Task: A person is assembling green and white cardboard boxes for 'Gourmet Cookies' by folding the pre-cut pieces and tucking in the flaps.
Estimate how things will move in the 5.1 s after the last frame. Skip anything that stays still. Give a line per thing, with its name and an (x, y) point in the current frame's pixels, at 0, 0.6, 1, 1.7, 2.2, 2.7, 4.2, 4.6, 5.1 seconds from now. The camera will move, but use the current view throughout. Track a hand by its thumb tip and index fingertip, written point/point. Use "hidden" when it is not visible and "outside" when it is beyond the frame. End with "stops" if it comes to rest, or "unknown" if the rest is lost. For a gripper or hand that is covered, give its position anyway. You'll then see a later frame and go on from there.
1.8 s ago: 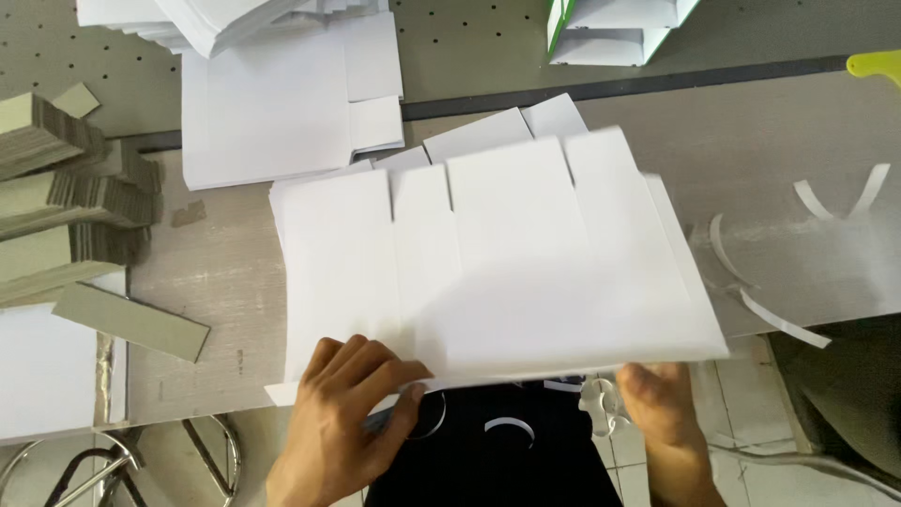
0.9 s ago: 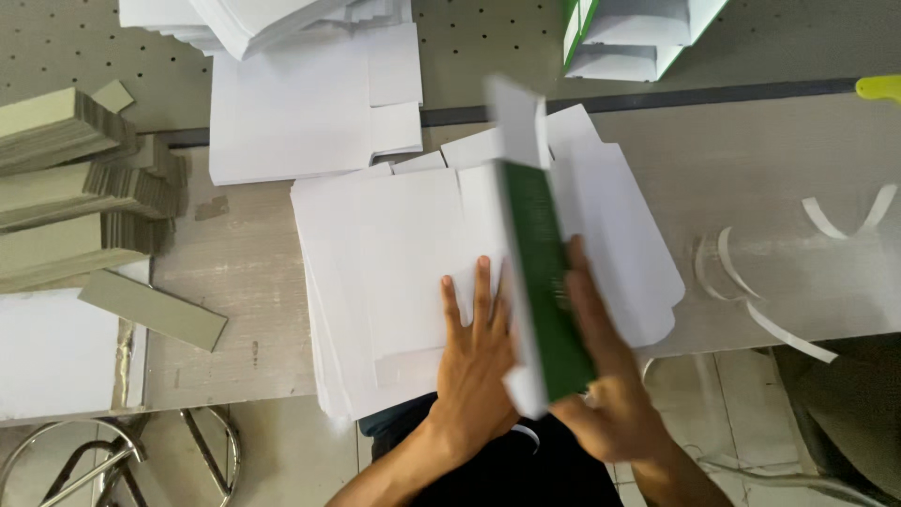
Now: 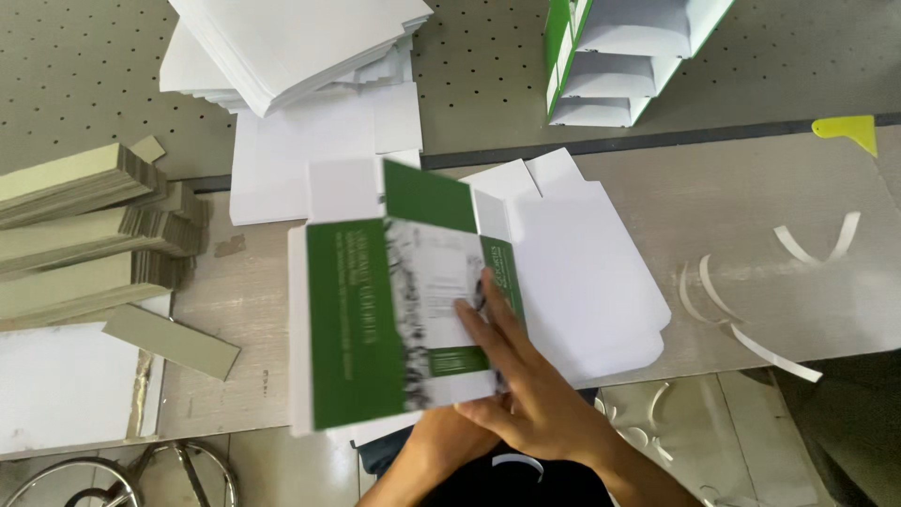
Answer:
green and white cookie carton: (415, 303) (416, 313) (298, 221) (304, 251) (422, 179) (290, 177) (317, 263) (513, 367) (481, 396)
left hand: (515, 397)/(527, 353) (427, 419)/(410, 329) (343, 378)/(280, 334) (469, 370)/(455, 345) (472, 353)/(474, 356) (405, 334)/(392, 329) (81, 387)/(118, 372) (337, 310)/(350, 321) (399, 313)/(414, 322)
right hand: (466, 408)/(470, 305) (475, 407)/(467, 316) (519, 465)/(536, 425) (504, 378)/(502, 376) (504, 376)/(519, 379) (511, 407)/(510, 409) outside/(543, 498) (684, 322)/(584, 258) (473, 365)/(466, 285)

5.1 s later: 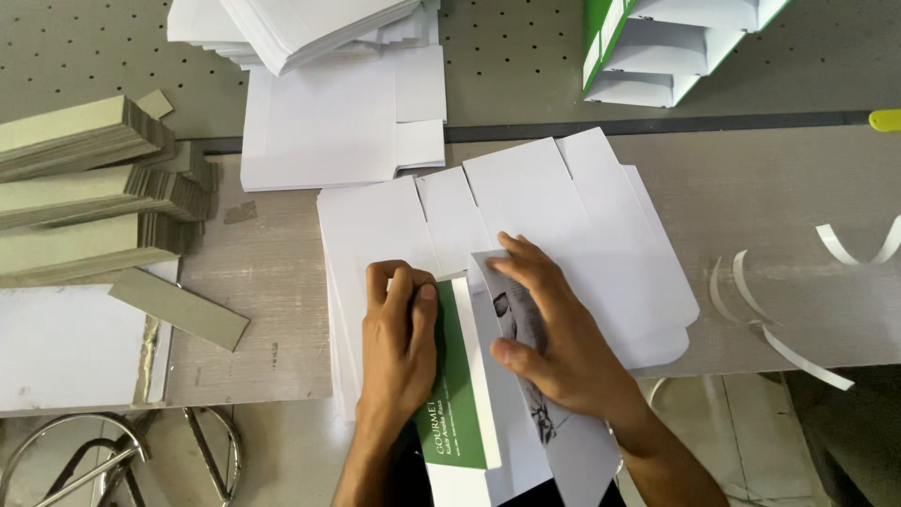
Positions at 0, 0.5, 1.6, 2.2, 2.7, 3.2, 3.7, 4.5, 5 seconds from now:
green and white cookie carton: (504, 387) (507, 389) (509, 386) (510, 381) (500, 365) (499, 360) (499, 358) (476, 393) (353, 282)
left hand: (421, 296)/(435, 305) (465, 309)/(458, 328) (464, 307)/(460, 327) (462, 290)/(455, 291) (451, 317)/(447, 261) (453, 311)/(449, 257) (447, 313)/(446, 257) (464, 411)/(424, 330) (225, 348)/(178, 321)
right hand: (499, 356)/(494, 271) (497, 366)/(492, 296) (496, 366)/(489, 308) (513, 309)/(488, 281) (494, 308)/(472, 260) (487, 305)/(464, 262) (494, 404)/(464, 355) (490, 413)/(509, 313) (625, 412)/(631, 345)

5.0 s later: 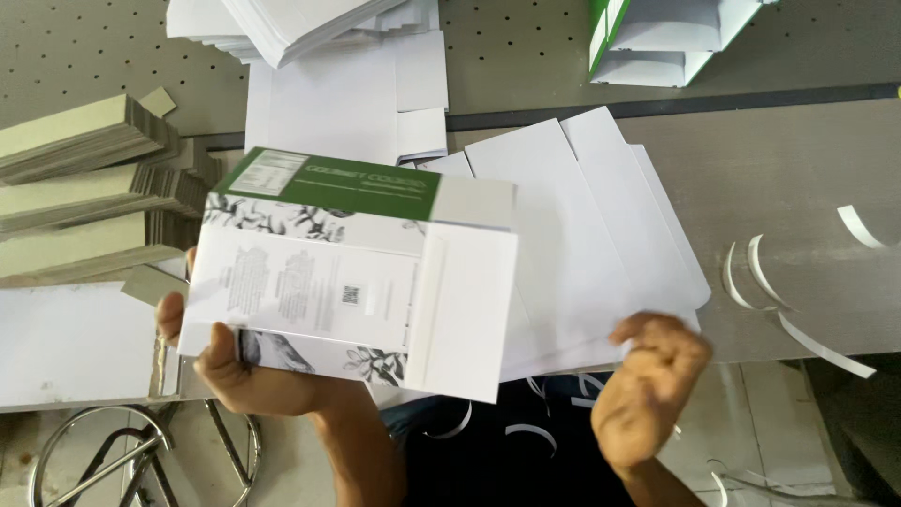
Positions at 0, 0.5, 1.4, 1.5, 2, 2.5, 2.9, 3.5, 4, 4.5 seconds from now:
green and white cookie carton: (352, 275) (662, 271) (551, 321) (554, 316) (552, 324) (549, 307) (519, 264) (524, 268) (508, 253) (486, 247)
left hand: (227, 341)/(180, 316) (513, 395)/(439, 301) (502, 367)/(463, 317) (507, 374)/(460, 352) (522, 415)/(522, 380) (519, 390)/(498, 325) (480, 320)/(523, 313) (492, 322)/(535, 309) (501, 314)/(535, 296) (484, 295)/(538, 285)
right hand: (630, 401)/(637, 333) (656, 382)/(663, 314) (612, 343)/(609, 274) (611, 340)/(644, 306) (567, 406)/(545, 347) (626, 379)/(604, 338) (543, 359)/(535, 349) (541, 356)/(549, 339) (542, 330)/(543, 325) (548, 333)/(543, 326)

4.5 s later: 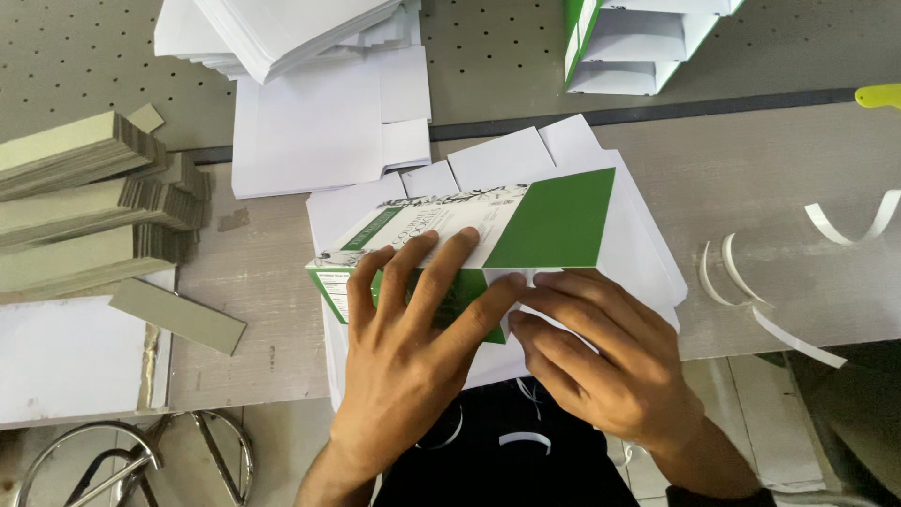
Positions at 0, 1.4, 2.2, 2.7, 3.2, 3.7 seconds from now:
green and white cookie carton: (465, 251) (540, 316) (541, 327) (538, 335) (556, 333) (534, 340)
left hand: (464, 297)/(515, 285) (507, 402)/(481, 329) (458, 337)/(460, 308) (457, 327)/(460, 309) (455, 330)/(467, 301) (501, 418)/(486, 317)
right hand: (526, 331)/(521, 325) (681, 348)/(653, 236) (601, 318)/(573, 285) (616, 325)/(616, 287) (571, 398)/(588, 327) (582, 392)/(545, 339)

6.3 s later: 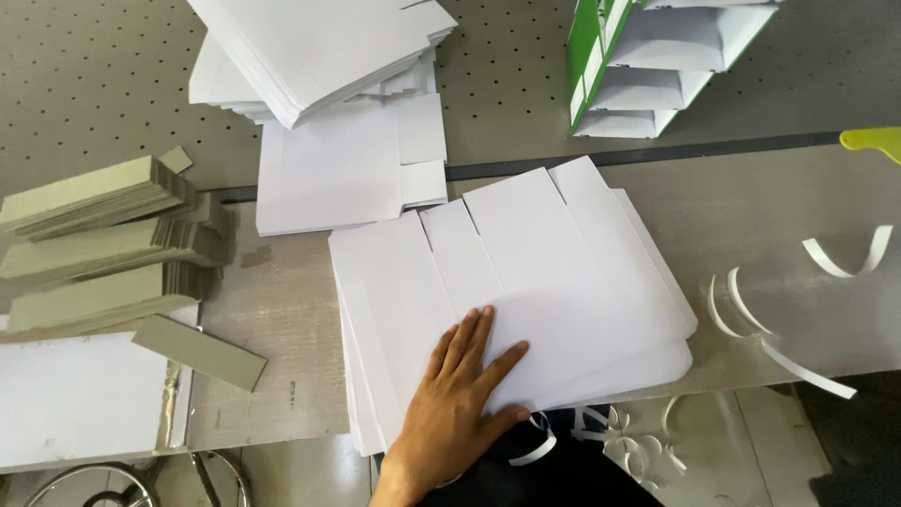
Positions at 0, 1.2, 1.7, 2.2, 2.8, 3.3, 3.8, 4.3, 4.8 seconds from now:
green and white cookie carton: (507, 303) (507, 303) (507, 303) (507, 303) (498, 273) (511, 299) (502, 309) (512, 312) (517, 308)
stack of flat white carton blanks: (507, 310) (507, 310) (507, 310) (507, 310) (499, 277) (515, 302) (509, 312) (523, 313) (535, 316)
stack of assembled green boxes: (650, 63) outside hidden hidden hidden hidden hidden hidden hidden
left hand: (529, 413)/(526, 352) (516, 353)/(523, 335) unknown

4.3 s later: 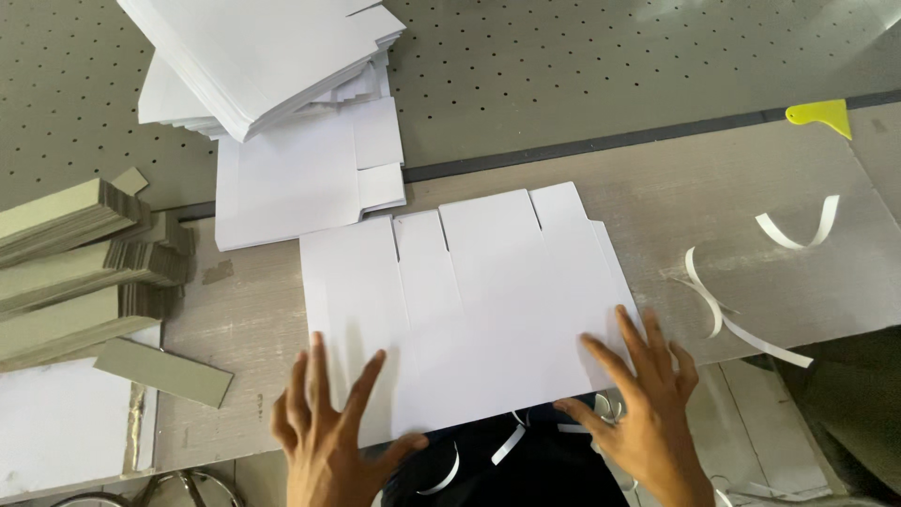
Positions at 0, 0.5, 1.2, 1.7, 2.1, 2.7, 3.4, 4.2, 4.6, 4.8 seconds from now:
green and white cookie carton: (472, 317) (474, 313) (476, 306) (477, 303) (475, 302) (493, 297) (461, 312) (456, 309) (396, 337) (388, 329)
left hand: (432, 447)/(384, 363) (454, 430)/(455, 399) (442, 382)/(440, 377) (404, 377)/(396, 322) (460, 398)/(449, 351) (452, 398)/(447, 392) (487, 383)/(469, 321) (492, 386)/(473, 326) (479, 436)/(480, 396) outside/(442, 443)
right hand: (557, 416)/(583, 349) (529, 414)/(532, 379) (521, 362)/(523, 357) (376, 462)/(378, 350) (554, 356)/(568, 282) (608, 354)/(633, 359) (593, 341)/(573, 303) (546, 346)/(514, 307) (438, 428)/(442, 320) (430, 427)/(435, 324)

